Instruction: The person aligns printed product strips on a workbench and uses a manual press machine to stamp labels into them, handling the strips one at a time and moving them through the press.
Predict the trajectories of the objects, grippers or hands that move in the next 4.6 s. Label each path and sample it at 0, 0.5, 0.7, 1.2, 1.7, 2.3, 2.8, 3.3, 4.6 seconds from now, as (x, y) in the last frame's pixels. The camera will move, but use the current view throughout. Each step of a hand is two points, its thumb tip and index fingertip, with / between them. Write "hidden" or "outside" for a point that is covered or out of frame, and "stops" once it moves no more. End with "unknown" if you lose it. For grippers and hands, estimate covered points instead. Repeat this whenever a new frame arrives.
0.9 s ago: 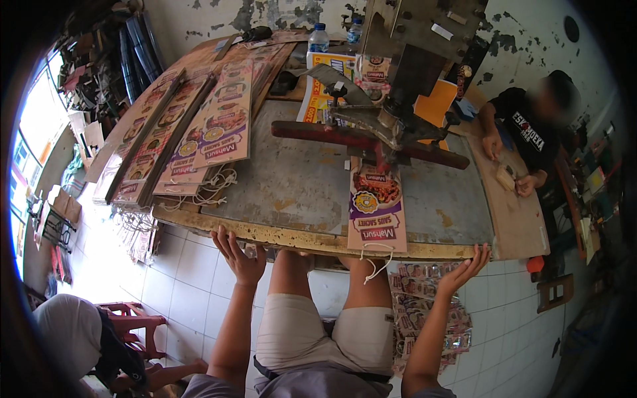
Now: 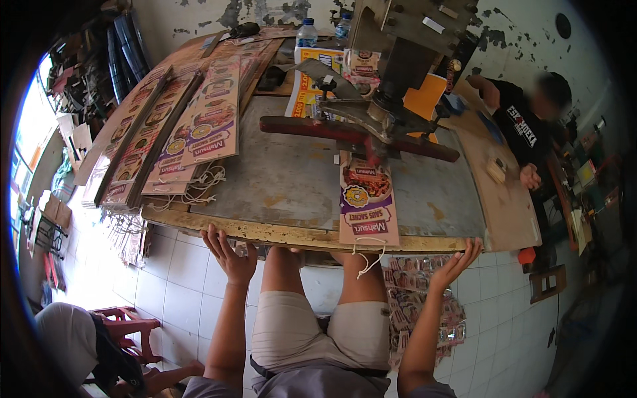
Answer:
right hand: (461, 252)/(468, 239) (461, 253)/(468, 239) (443, 255)/(453, 237) (377, 250)/(374, 230) (378, 251)/(376, 231) (378, 251)/(376, 232) (378, 251)/(376, 232) (377, 251)/(375, 232) (362, 248)/(369, 216)

